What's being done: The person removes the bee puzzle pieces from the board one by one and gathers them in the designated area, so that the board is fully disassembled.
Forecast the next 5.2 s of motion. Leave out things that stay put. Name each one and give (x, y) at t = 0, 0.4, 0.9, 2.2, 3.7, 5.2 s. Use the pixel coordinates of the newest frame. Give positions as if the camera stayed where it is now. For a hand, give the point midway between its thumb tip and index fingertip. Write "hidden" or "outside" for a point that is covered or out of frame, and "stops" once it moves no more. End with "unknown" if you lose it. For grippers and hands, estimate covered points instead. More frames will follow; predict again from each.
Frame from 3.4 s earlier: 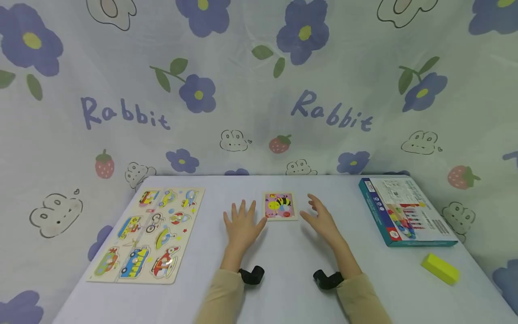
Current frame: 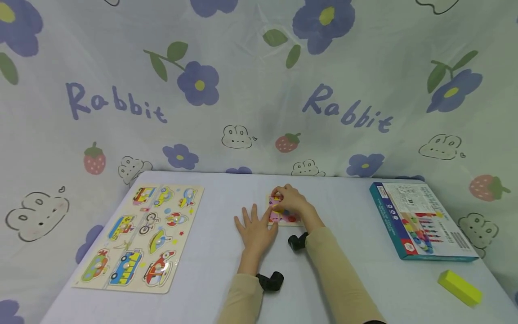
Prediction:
pink corner puzzle piece with flower: (275, 199) (276, 199) (276, 198) (293, 194) (313, 199) (313, 200)
right hand: (267, 203) (268, 204) (268, 204) (290, 193) (313, 198) (276, 203)

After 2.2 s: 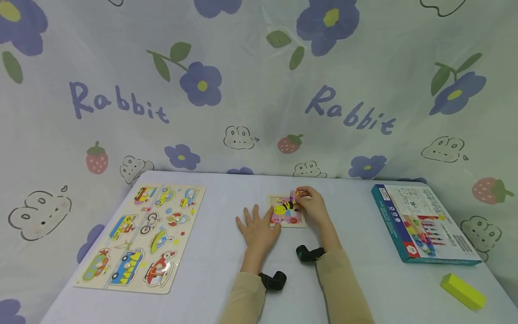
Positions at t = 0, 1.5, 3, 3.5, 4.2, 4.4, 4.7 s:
pink corner puzzle piece with flower: (295, 195) (315, 200) stops
right hand: (292, 194) (315, 199) (277, 204) (275, 204) (275, 205) (275, 205) (277, 201)

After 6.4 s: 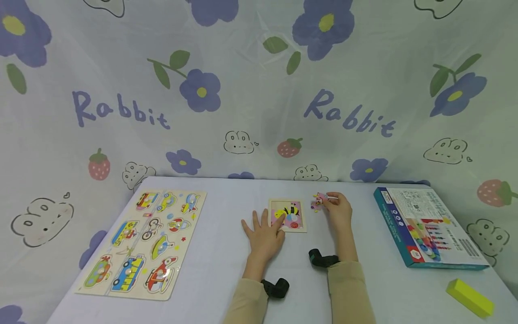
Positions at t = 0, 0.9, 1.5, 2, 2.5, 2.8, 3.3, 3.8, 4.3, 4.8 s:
pink edge puzzle piece with antenna: (321, 197) (327, 204) stops
pink corner puzzle piece with stripe: (295, 205) (295, 205) (295, 205) (295, 205) (295, 205) (296, 206) (295, 206) (295, 206) (296, 204) (312, 196)
right hand: (323, 197) (329, 203) (329, 202) (321, 198) (298, 202) (287, 209) (287, 212) (286, 212) (291, 207) (311, 195)

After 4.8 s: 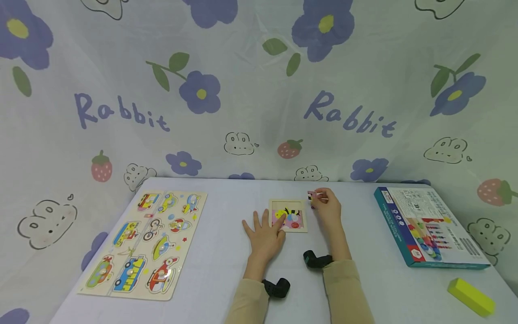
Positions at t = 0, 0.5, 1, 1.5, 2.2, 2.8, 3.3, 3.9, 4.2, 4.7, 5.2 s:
pink corner puzzle piece with stripe: (312, 196) (339, 198) (342, 206) stops
right hand: (311, 195) (341, 197) (344, 206) (344, 206) (344, 205) (319, 194) (295, 196) (278, 210) (275, 215) (274, 216) (278, 213)

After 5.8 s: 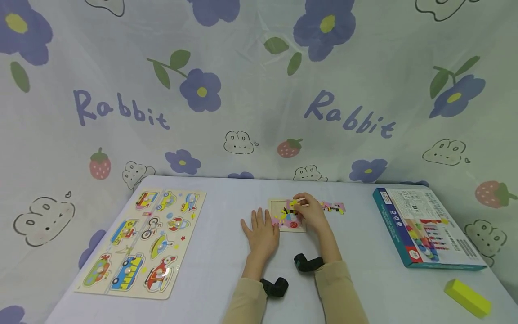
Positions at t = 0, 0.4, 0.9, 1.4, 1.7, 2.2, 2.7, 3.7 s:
puzzle piece with yellow bee face: (292, 204) (309, 206) (318, 213) stops
right hand: (290, 203) (309, 205) (318, 212) (317, 213) (318, 213) (302, 207) (282, 215) (282, 214)

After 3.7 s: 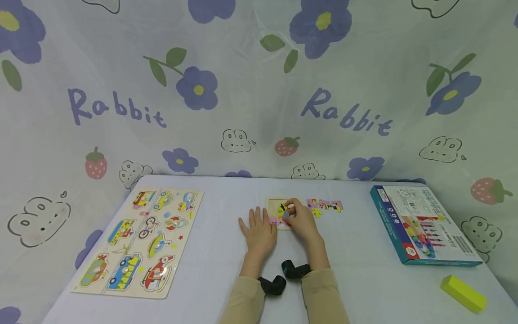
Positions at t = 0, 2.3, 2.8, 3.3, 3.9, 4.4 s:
puzzle piece with striped bee body: (285, 210) (326, 210) stops
right hand: (280, 213) (327, 210) (328, 211) (327, 210) (307, 204) (290, 213)

